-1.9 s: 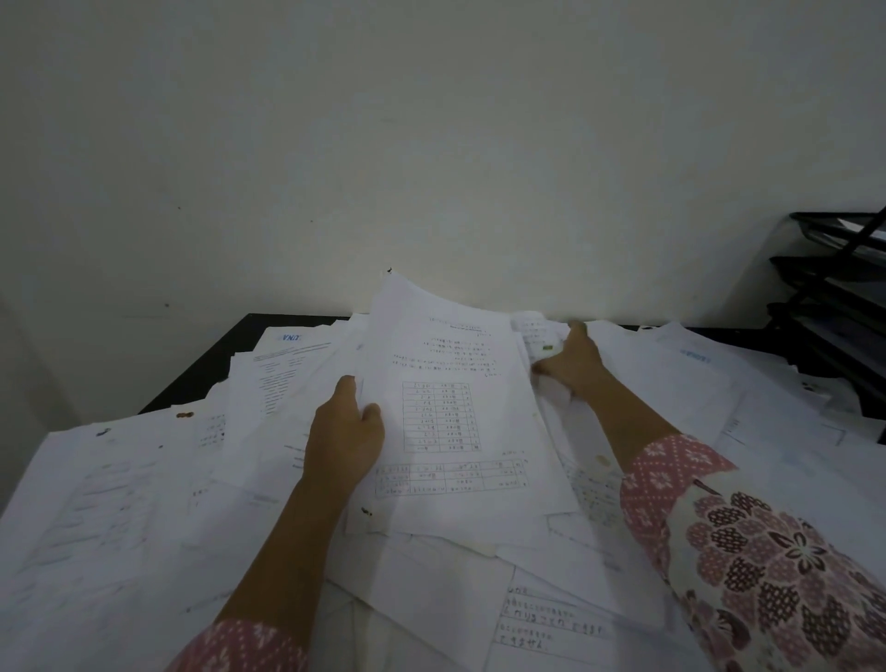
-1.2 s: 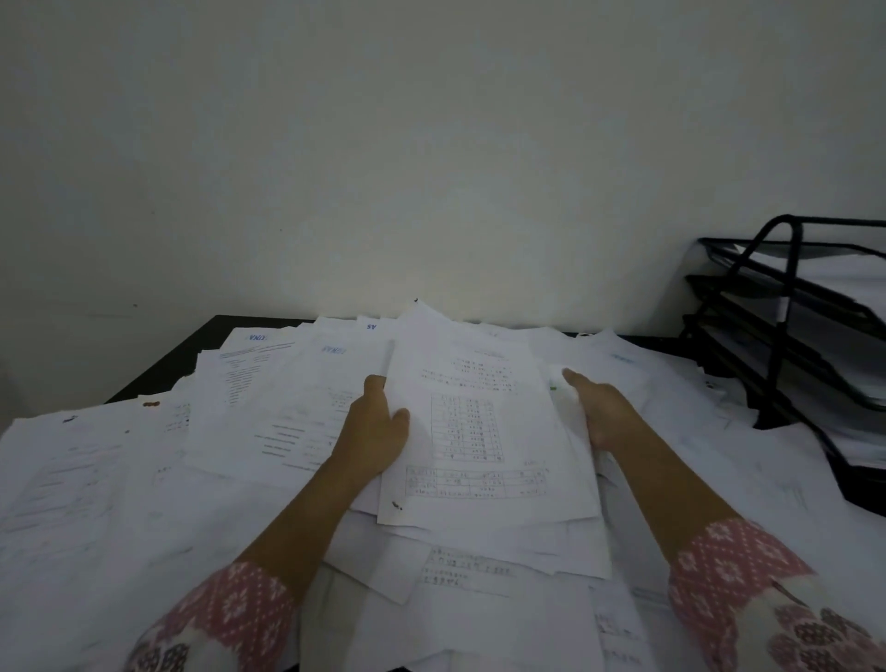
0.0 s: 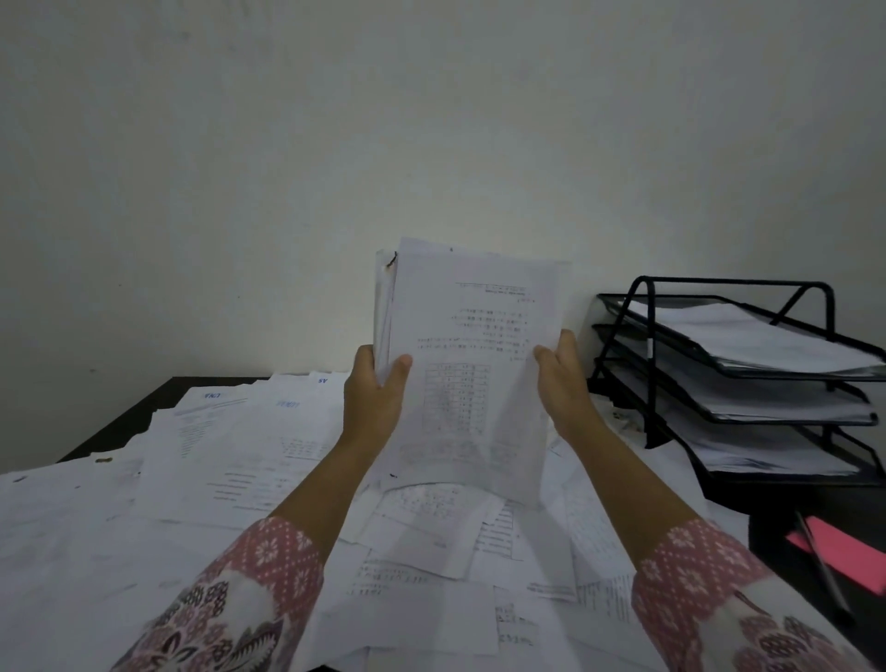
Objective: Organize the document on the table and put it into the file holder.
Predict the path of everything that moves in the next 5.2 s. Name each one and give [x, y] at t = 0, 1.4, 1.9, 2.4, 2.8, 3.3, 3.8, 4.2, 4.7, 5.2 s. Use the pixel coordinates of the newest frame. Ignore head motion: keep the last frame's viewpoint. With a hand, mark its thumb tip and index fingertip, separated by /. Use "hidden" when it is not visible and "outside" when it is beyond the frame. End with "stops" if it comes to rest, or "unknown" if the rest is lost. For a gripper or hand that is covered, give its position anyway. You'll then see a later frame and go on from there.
stack of white papers with printed table: [468, 371] [682, 466] [714, 424] [738, 403] [748, 399] [729, 389] stops
left hand: [405, 353]/[391, 351] [650, 459]/[631, 439] [671, 440]/[672, 417] [717, 433]/[684, 408] [694, 418]/[688, 430] [649, 505]/[628, 485] [636, 504]/[627, 479] [549, 463]/[557, 453] [360, 452]/[344, 434] [353, 451]/[336, 448]

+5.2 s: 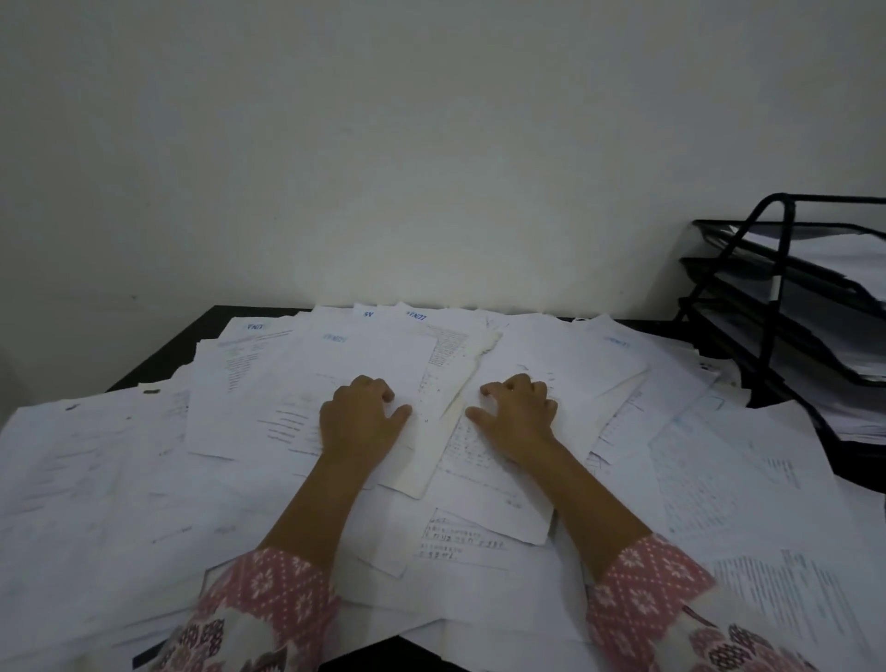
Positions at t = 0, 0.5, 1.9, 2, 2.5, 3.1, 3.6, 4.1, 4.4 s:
stack of white papers with blue name label: [332, 395] [332, 395] [408, 385] [438, 390] [499, 412] [417, 425] [392, 398] [380, 387] [381, 392]
left hand: [407, 396]/[389, 391] [332, 378]/[327, 359] [339, 379]/[315, 367] [338, 381]/[310, 367] [364, 406]/[317, 386] [345, 392]/[331, 391] [330, 403]/[311, 376] [317, 401]/[292, 375] [318, 405]/[301, 383]
right hand: [470, 402]/[483, 383] [414, 379]/[439, 373] [458, 369]/[473, 368] [476, 370]/[498, 359] [552, 398]/[564, 386] [485, 398]/[483, 396] [530, 395]/[564, 389] [555, 413]/[572, 403] [481, 435]/[490, 421]

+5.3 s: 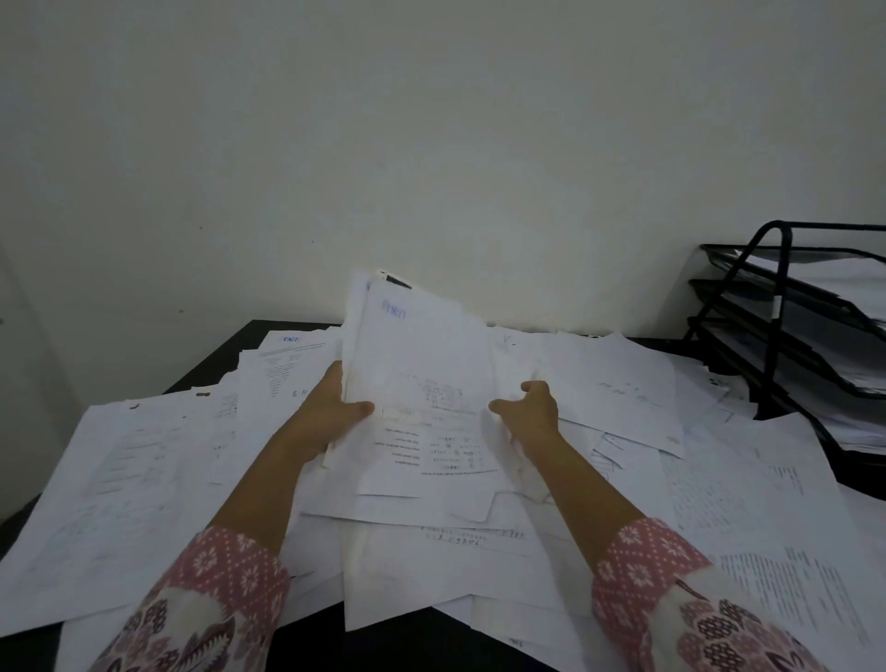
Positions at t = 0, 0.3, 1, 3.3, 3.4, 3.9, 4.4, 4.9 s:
stack of white papers with blue name label: [419, 395] [428, 336] [469, 308] [828, 353] [836, 344] [882, 298] [875, 299] [852, 294]
left hand: [375, 395]/[351, 358] [374, 367]/[361, 333] [411, 271]/[373, 249] [803, 338]/[816, 330] [808, 333]/[830, 329] [873, 321]/[875, 309] outside/[848, 318] [881, 351]/[846, 303]
right hand: [492, 399]/[522, 386] [498, 345]/[511, 341] [554, 271]/[566, 258] outside outside outside outside outside

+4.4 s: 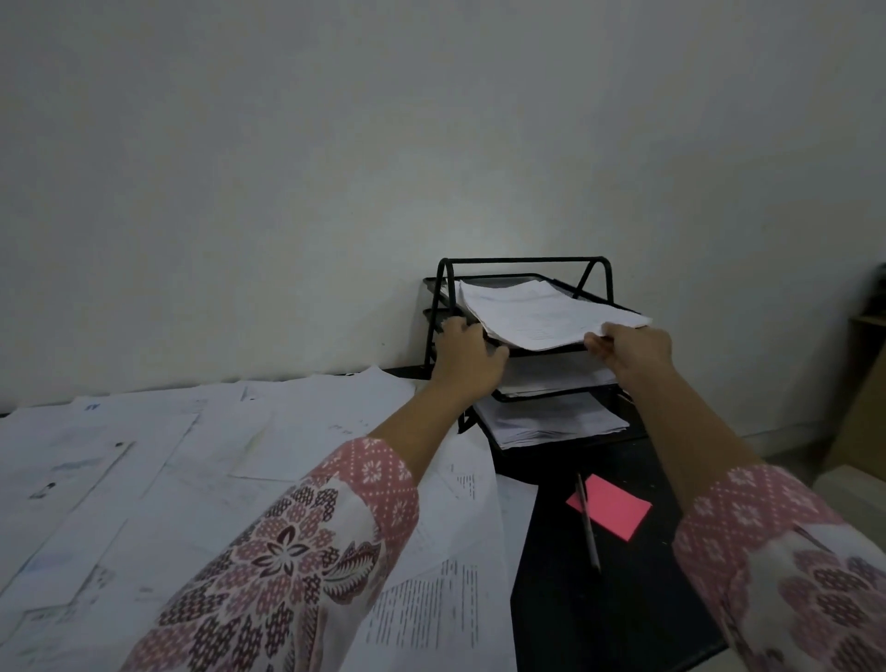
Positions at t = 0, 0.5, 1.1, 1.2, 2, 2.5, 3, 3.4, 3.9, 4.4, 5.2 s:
stack of white worksheets with stained corner: hidden hidden hidden hidden [322, 427] [316, 413] [193, 464] [147, 452] [191, 454] [178, 473] [148, 481]
left hand: [505, 348]/[484, 339] [499, 365]/[481, 326] [444, 396]/[434, 375] [405, 412]/[393, 381] [217, 506]/[213, 479] [196, 471]/[188, 448] [104, 512]/[115, 500] [21, 519]/[30, 486] outside outside outside
right hand: [598, 330]/[605, 327] [594, 312]/[591, 317] [507, 303]/[522, 290] [464, 317]/[475, 303] [337, 466]/[386, 450] [363, 434]/[372, 428] [258, 451]/[263, 458] [258, 477]/[319, 461] [339, 442]/[344, 438] [345, 454]/[345, 444] [268, 461]/[282, 445]

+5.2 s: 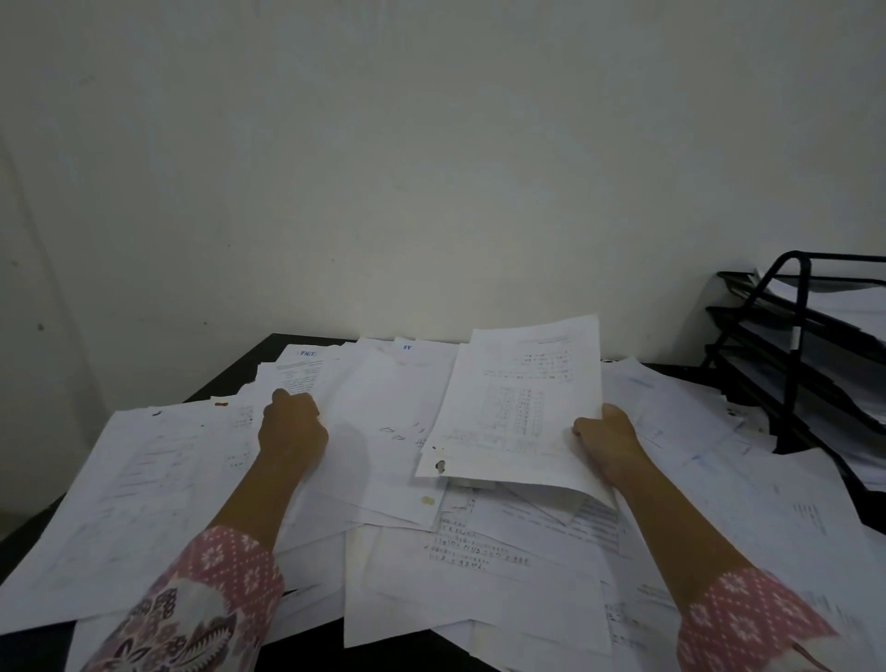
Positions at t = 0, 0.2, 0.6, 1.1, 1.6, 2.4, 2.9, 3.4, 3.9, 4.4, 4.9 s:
stack of white worksheets with stained corner: [478, 416] [475, 413] [449, 434] [424, 420] [437, 352] [464, 336] [469, 344] [473, 345] [470, 339] stops
left hand: [313, 420]/[305, 408] [311, 419]/[308, 405] [358, 411]/[346, 403] [370, 416]/[340, 381] [372, 368]/[348, 341] [396, 319]/[385, 300] [402, 270]/[392, 261] [411, 243]/[378, 217] [391, 261]/[389, 266] [378, 300]/[378, 308] [403, 339]/[397, 330]
right hand: [582, 426]/[586, 415] [577, 424]/[579, 414] [535, 428]/[535, 423] [519, 409]/[526, 418] [503, 360]/[540, 340] [541, 302]/[560, 292] [557, 285]/[573, 271] [553, 270]/[597, 206] [564, 298]/[560, 294] [551, 326]/[566, 320] [537, 354]/[543, 335]

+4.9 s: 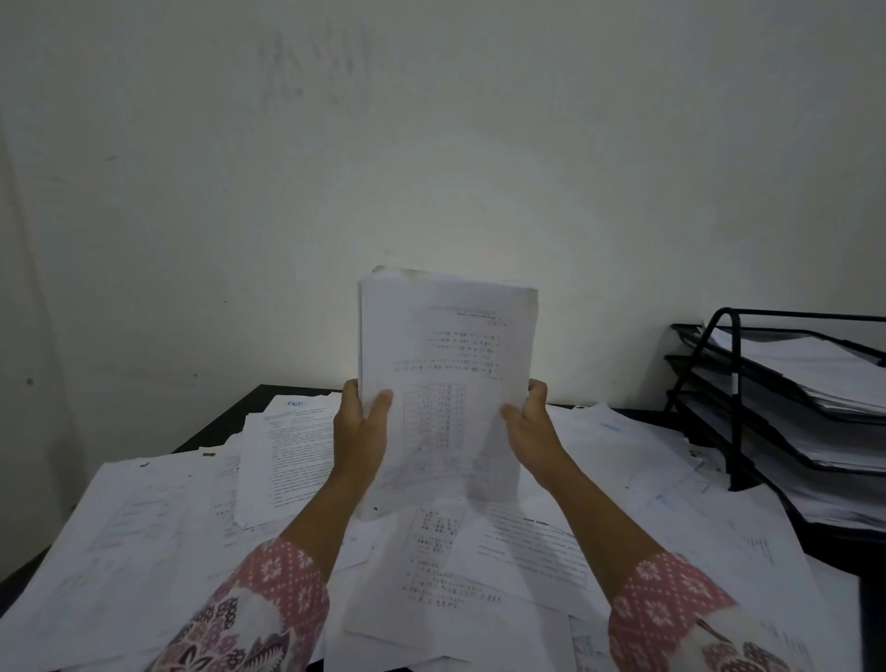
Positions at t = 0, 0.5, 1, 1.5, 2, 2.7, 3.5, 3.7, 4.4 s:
stack of white worksheets with stained corner: [443, 391] [551, 422] [704, 540] [841, 543] outside outside [869, 448] stops
left hand: [386, 388]/[381, 381] [488, 368]/[476, 355] [640, 451]/[630, 438] [752, 526]/[743, 500] [787, 492]/[800, 473] [822, 458]/[779, 423] [807, 466]/[777, 426] [803, 459]/[775, 425] [547, 476]/[539, 454]
right hand: [507, 401]/[513, 383] [644, 347]/[649, 343] [822, 482]/[802, 471] outside outside outside outside outside [648, 476]/[660, 474]

